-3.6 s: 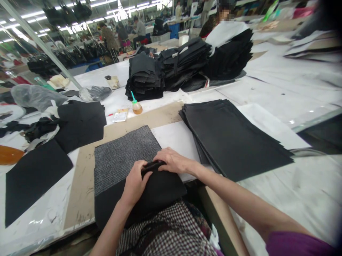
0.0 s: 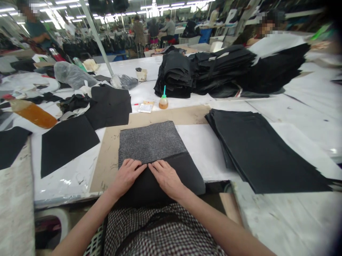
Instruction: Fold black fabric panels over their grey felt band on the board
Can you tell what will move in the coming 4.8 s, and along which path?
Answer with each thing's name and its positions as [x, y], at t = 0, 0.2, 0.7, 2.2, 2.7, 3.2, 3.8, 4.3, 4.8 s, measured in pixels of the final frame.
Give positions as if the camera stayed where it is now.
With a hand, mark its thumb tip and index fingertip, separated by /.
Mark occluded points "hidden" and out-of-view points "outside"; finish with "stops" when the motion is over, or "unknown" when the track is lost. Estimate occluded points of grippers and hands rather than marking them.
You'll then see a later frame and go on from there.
black fabric panel: [156, 182] [158, 182] [158, 182] [160, 182] [165, 188] [240, 160] [270, 151] stops
black fabric panel: hidden hidden hidden hidden hidden [167, 189] [170, 185] stops
left hand: [139, 171]/[146, 165] [126, 174]/[134, 169] [124, 178]/[132, 170] [130, 178]/[132, 170] [131, 187]/[134, 183] unknown
right hand: [154, 173]/[148, 165] [155, 173]/[146, 165] [140, 176]/[135, 171] [149, 174]/[144, 169] [174, 168]/[173, 160] [284, 134]/[278, 144] [264, 147]/[266, 137] [184, 161]/[180, 155] [183, 161]/[178, 154]

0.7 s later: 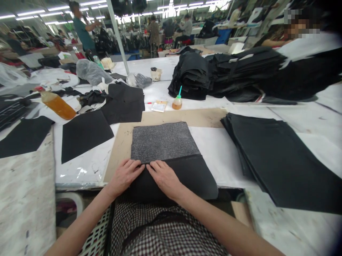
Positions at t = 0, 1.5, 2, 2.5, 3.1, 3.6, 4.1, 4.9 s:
black fabric panel: [170, 181] [171, 180] [176, 187] [261, 168] [292, 163] stops
left hand: [137, 172]/[145, 166] [143, 173]/[145, 166] [145, 181]/[148, 178] unknown
right hand: [153, 172]/[148, 166] [163, 171]/[157, 166] [189, 169]/[188, 160] [322, 145]/[313, 155] [292, 158]/[295, 147] [198, 163]/[194, 156] [198, 163]/[193, 155] [196, 162]/[192, 159]

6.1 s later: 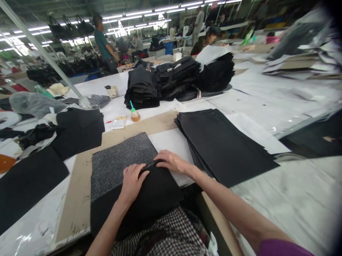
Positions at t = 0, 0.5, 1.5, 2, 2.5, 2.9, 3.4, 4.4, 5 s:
black fabric panel: [139, 198] [140, 196] [138, 204] [135, 206] [132, 205] [130, 205] [129, 204] [128, 205] [133, 204]
left hand: [146, 171]/[147, 166] [146, 171]/[150, 168] [144, 175]/[147, 170] [133, 182]/[138, 176] [114, 193]/[121, 185] [111, 196]/[118, 188] [94, 206]/[102, 196] [86, 215]/[94, 203] [99, 209]/[103, 197]
right hand: [158, 166]/[154, 161] [159, 162]/[156, 165] [154, 174]/[150, 170] [150, 177]/[142, 171] [140, 184]/[131, 178] [132, 188]/[125, 182] [119, 197]/[109, 190] [103, 207]/[93, 201] [113, 202]/[109, 198]

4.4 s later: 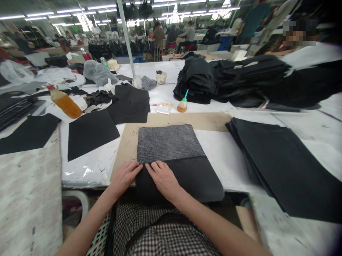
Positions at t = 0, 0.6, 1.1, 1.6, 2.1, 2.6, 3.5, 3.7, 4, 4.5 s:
black fabric panel: [177, 181] [175, 182] [176, 183] [231, 167] [284, 168] [286, 168] stops
black fabric panel: hidden hidden hidden [194, 190] [201, 183] [204, 184] [197, 178] stops
left hand: [137, 173]/[143, 167] [148, 173]/[151, 166] [157, 174]/[155, 172] unknown
right hand: [153, 173]/[146, 165] [162, 173]/[158, 168] [207, 165]/[201, 160] [305, 149]/[293, 155] [321, 172]/[325, 169] [205, 167]/[200, 160] [209, 156]/[204, 157] [208, 157]/[203, 158] [208, 161]/[205, 160] [207, 161]/[203, 160]

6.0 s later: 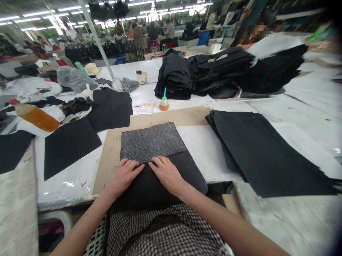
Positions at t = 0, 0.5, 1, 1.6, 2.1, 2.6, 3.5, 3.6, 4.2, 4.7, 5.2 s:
left hand: [137, 171]/[145, 165] [121, 175]/[129, 170] [119, 176]/[128, 170] [112, 181]/[119, 175] [127, 177]/[126, 171] [121, 178]/[119, 173] [123, 181]/[120, 171] [123, 180]/[120, 171] [122, 173]/[128, 170] [123, 171]/[126, 170] [121, 175]/[127, 170]
right hand: [155, 170]/[149, 164] [145, 173]/[136, 167] [134, 177]/[129, 171] [134, 177]/[128, 171] [184, 165]/[173, 157] [150, 168]/[145, 163] [124, 168]/[126, 170] [127, 162]/[127, 163] [136, 174]/[132, 172] [137, 175]/[130, 169] [137, 175]/[129, 169]

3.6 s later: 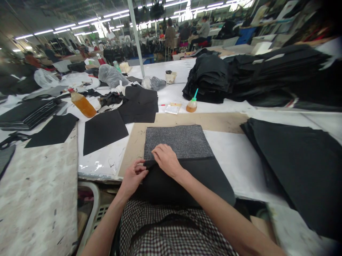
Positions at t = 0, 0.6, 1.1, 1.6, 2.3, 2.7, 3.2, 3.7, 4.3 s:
black fabric panel: [184, 183] [185, 181] [185, 180] [185, 180] [187, 180] [186, 182] [196, 188] outside outside
left hand: [148, 170]/[145, 161] [148, 164]/[152, 162] [148, 162]/[151, 162] [146, 165]/[151, 163] [139, 171]/[146, 166] [156, 168]/[154, 165] [154, 164]/[154, 158] [192, 163]/[192, 159] [203, 164]/[203, 165]
right hand: [154, 154]/[153, 156] [160, 167]/[156, 164] [161, 169]/[155, 161] [161, 169]/[154, 162] [162, 170]/[154, 163] [163, 169]/[159, 163] [197, 165]/[198, 165] outside [234, 168]/[226, 157]

